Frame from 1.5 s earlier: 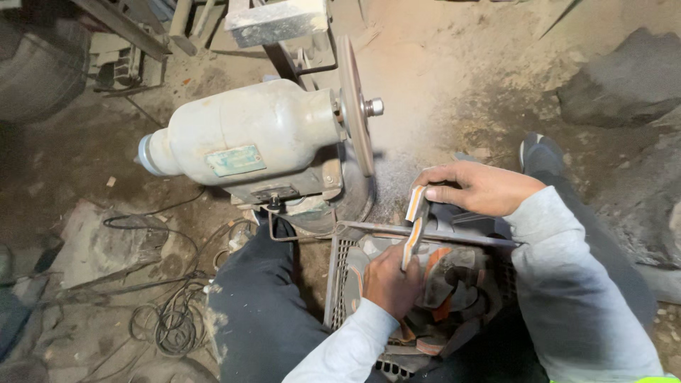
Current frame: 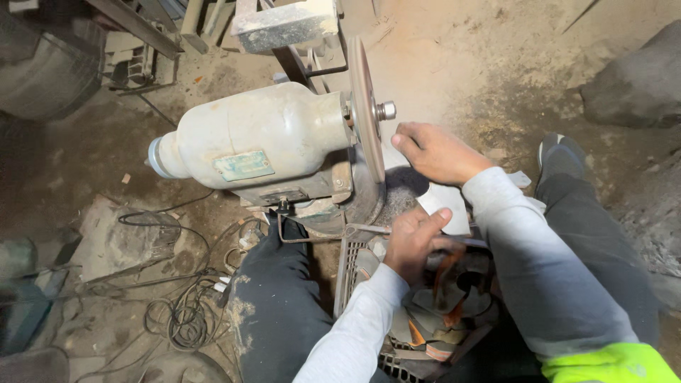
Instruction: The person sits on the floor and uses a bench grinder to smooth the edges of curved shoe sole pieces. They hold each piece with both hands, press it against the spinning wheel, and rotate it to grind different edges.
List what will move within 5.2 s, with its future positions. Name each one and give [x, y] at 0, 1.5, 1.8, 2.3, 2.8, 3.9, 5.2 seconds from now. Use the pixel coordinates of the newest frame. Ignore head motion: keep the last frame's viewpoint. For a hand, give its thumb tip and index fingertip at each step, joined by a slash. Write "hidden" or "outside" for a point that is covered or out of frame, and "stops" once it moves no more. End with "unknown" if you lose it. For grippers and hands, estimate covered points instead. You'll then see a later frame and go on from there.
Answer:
curved gray sole piece with orange-striped edge: [428, 189] [438, 213] [427, 187] [417, 165] [403, 167] [394, 155] [436, 220]
left hand: [441, 213]/[438, 229] [460, 247]/[445, 214] [482, 209]/[481, 213] [478, 178]/[472, 158] [461, 193]/[472, 200] [416, 201]/[427, 196] [478, 245]/[482, 239]
right hand: [394, 141]/[399, 145] [435, 180]/[441, 190] [418, 186]/[428, 181] [406, 163]/[421, 163] [399, 162]/[419, 162] [394, 149]/[408, 150] [434, 209]/[417, 197]

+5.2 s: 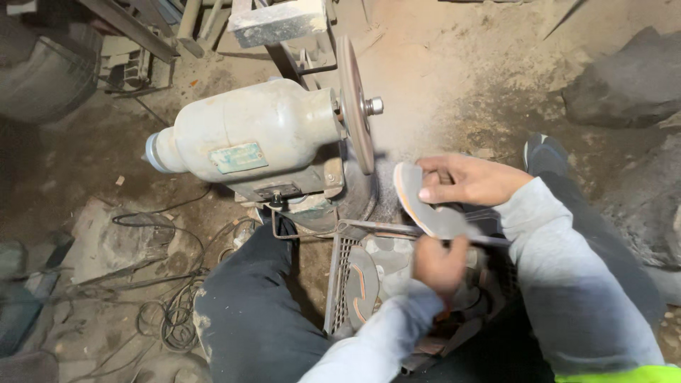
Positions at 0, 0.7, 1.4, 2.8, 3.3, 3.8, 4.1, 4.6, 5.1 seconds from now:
curved gray sole piece with orange-striped edge: [424, 211] [415, 197] [405, 160] [387, 159] [385, 149] [387, 153] [453, 233] [376, 243] [374, 231]
left hand: [463, 235]/[468, 229] [433, 226]/[424, 222] [480, 154]/[494, 151] [418, 192]/[433, 194] [402, 180]/[420, 183] [410, 191]/[425, 197] [512, 259]/[512, 254] [346, 261]/[344, 249] [323, 244]/[344, 252]
right hand: [420, 198]/[405, 188] [418, 189]/[409, 184] [399, 155]/[413, 159] [390, 146]/[403, 149] [390, 134]/[401, 138] [390, 142]/[403, 147] [439, 216]/[433, 208] [426, 259]/[420, 246] [416, 258]/[408, 245]

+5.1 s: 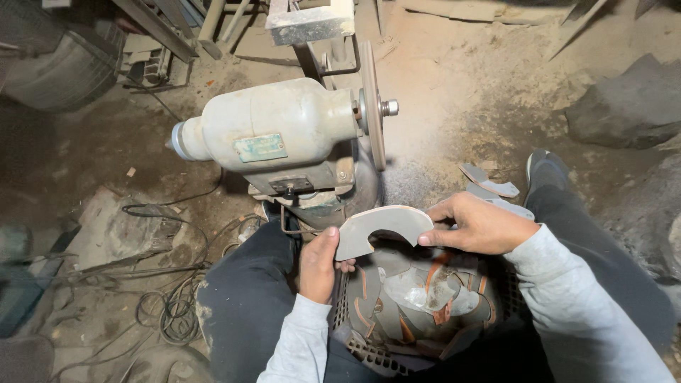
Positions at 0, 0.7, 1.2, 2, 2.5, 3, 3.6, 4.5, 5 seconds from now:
curved gray sole piece with orange-striped edge: [382, 219] [383, 235] [387, 214] [411, 199] [396, 164] [415, 172] [398, 151] [413, 186] [420, 227]
left hand: [332, 230]/[351, 240] [328, 237]/[347, 236] [343, 232]/[369, 250] [415, 237]/[393, 206] [406, 191]/[401, 182] [419, 200]/[433, 200] [418, 184]/[430, 190] [455, 210]/[462, 224] [398, 256]/[399, 246]
right hand: [422, 243]/[414, 233] [422, 252]/[425, 238] [430, 221]/[424, 215] [428, 173]/[419, 162] [404, 158]/[402, 138] [416, 154]/[413, 170] [400, 143]/[409, 153] [406, 173]/[419, 180] [463, 223]/[444, 210]

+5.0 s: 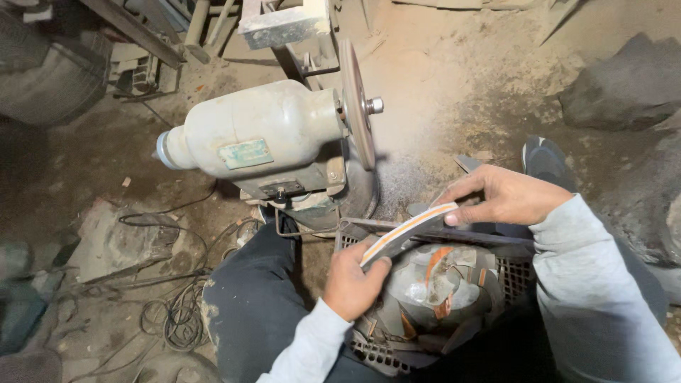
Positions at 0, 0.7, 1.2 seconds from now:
curved gray sole piece with orange-striped edge: [406, 231] [382, 220] [395, 225]
left hand: [386, 261]/[387, 250] [369, 254]/[372, 258] [379, 252]/[376, 223]
right hand: [447, 225]/[429, 213] [459, 163]/[463, 177] [419, 240]/[412, 234]

